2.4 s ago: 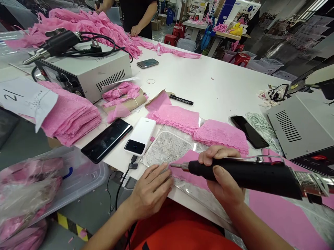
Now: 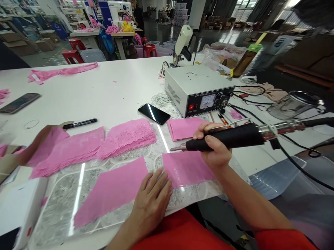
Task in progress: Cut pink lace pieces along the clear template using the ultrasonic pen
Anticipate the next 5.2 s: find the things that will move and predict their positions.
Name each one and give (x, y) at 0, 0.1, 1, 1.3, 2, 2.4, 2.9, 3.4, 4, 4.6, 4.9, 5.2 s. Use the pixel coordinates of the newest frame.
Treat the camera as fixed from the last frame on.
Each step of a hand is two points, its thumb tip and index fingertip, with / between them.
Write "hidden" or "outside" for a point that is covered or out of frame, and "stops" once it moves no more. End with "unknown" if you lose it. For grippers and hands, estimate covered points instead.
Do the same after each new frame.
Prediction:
black ultrasonic pen: (235, 137) (260, 138) (278, 146) (291, 146) outside outside (328, 167) (319, 163) (296, 153) (263, 147) (257, 145) (252, 146)
right hand: (205, 136)/(207, 132) (227, 135)/(229, 131) (245, 140)/(248, 137) (256, 141)/(258, 136) (301, 168)/(303, 161) (301, 168)/(302, 164) (282, 157)/(283, 152) (278, 156)/(278, 152) (258, 148)/(260, 145) (233, 143)/(235, 139) (228, 142)/(230, 139) (223, 143)/(226, 138)

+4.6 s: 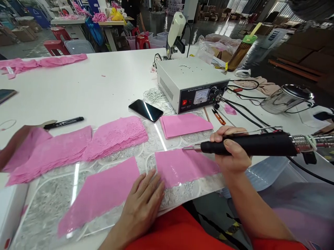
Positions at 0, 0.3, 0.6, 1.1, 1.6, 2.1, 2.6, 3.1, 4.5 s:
black ultrasonic pen: (256, 145) (250, 143) (246, 144) (233, 144) (213, 150) (215, 151) (216, 160) (205, 162) (181, 157)
left hand: (160, 192)/(166, 184) (159, 192)/(166, 185) (159, 193)/(166, 186) (161, 194)/(165, 186) (160, 199)/(165, 193) (161, 198)/(166, 192) (160, 200)/(166, 194) (151, 211)/(154, 202) (141, 211)/(144, 202)
right hand: (225, 141)/(227, 137) (221, 141)/(223, 137) (215, 142)/(218, 136) (206, 143)/(208, 138) (188, 152)/(188, 146) (189, 153)/(190, 148) (190, 162)/(190, 157) (185, 163)/(185, 156) (156, 160)/(156, 155)

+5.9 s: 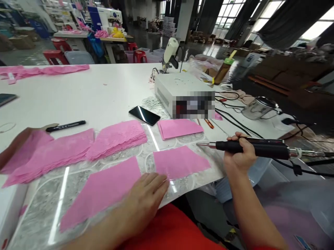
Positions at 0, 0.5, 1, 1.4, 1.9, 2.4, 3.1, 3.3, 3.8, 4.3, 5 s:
black ultrasonic pen: (257, 148) (265, 158) (235, 163) stops
pink lace piece with mesh lining: (179, 162) (180, 172) (145, 173) (125, 182) (118, 188) (111, 196) (108, 197) (108, 198) (103, 192) (47, 137) (53, 158)
left hand: (162, 188)/(170, 185) (206, 163)/(205, 164) (123, 169)/(130, 158) (84, 201)/(89, 201) (65, 229)/(77, 226) (55, 236)/(71, 231) outside/(67, 235) outside/(63, 245) (48, 234)/(51, 239) outside/(1, 168) (95, 159)/(97, 162)
right hand: (241, 140)/(242, 138) (247, 147)/(248, 145) (205, 183)/(203, 178) (148, 162)/(148, 159) (136, 166)/(137, 164) (141, 198)/(132, 193) (138, 197)/(132, 197) (136, 194)/(133, 198) (121, 183)/(135, 184) (65, 131)/(71, 134) (127, 143)/(124, 142)

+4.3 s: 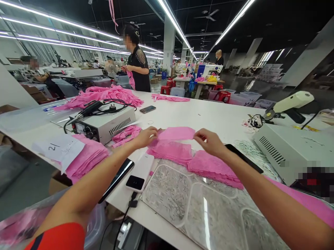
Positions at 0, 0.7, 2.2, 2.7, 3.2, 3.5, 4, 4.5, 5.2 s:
pink lace piece with mesh lining: (175, 134) (168, 146) stops
sheer pink lace piece: hidden (209, 162) (201, 205) (206, 209) stops
sheer pink lace piece: hidden hidden (218, 162) (212, 162) (219, 161) (206, 160) (235, 150) (323, 217) outside
left hand: (156, 137)/(156, 139) (193, 165)/(193, 168) (182, 187)/(182, 192) (189, 162)/(189, 167) (192, 159)/(194, 161) (195, 158)/(192, 152) (244, 162)/(229, 161) (260, 210)/(259, 211) (269, 206)/(273, 198)
right hand: (194, 137)/(194, 140) (224, 171)/(219, 167) (238, 223)/(227, 218) (221, 174)/(216, 173) (199, 162)/(195, 163) (209, 154)/(206, 156) (253, 140)/(251, 139) outside outside

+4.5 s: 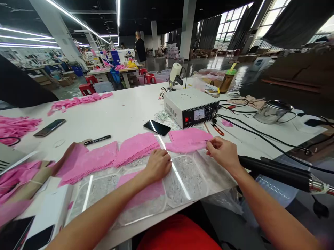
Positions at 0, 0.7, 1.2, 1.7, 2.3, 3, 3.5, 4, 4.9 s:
sheer pink lace piece: (187, 144) (189, 149) (189, 155) (190, 154) (195, 171) (192, 172) (195, 172) (195, 172) hidden
plain pink mesh piece: hidden hidden hidden hidden (190, 136) (190, 136) (188, 136) (183, 137) (196, 170)
left hand: (170, 161)/(170, 163) (173, 155)/(174, 148) (166, 147)/(167, 148) (173, 153)/(172, 158) (175, 189)/(175, 193) (174, 154)/(176, 157) (178, 143)/(177, 139) (179, 140)/(178, 136) (180, 182)/(179, 189)
right hand: (205, 141)/(208, 146) (208, 139)/(211, 144) (210, 148)/(213, 153) (209, 141)/(211, 146) (222, 170)/(223, 175) (209, 157)/(208, 160) (199, 142)/(197, 145) (186, 141)/(184, 140) (214, 178)/(207, 178)

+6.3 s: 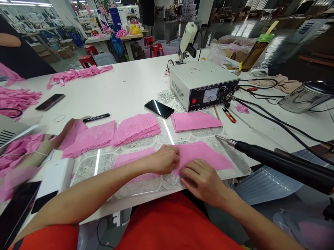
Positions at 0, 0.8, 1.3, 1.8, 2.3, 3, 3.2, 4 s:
plain pink mesh piece: (199, 156) (199, 155) (189, 155) (188, 156) (125, 163) (139, 164) (137, 166) (131, 171)
left hand: (175, 164)/(173, 171) (174, 167)/(174, 173) (172, 165)/(174, 172) (172, 163)/(173, 167) (124, 142)/(134, 153) (128, 166)/(133, 162) (122, 168)/(130, 164) (103, 181)/(111, 184)
right hand: (185, 174)/(183, 175) (182, 171)/(182, 175) (201, 162)/(196, 162) (213, 147)/(203, 144) (132, 163)/(118, 167) (163, 159)/(162, 165) (160, 163)/(161, 169) (155, 168)/(151, 167)

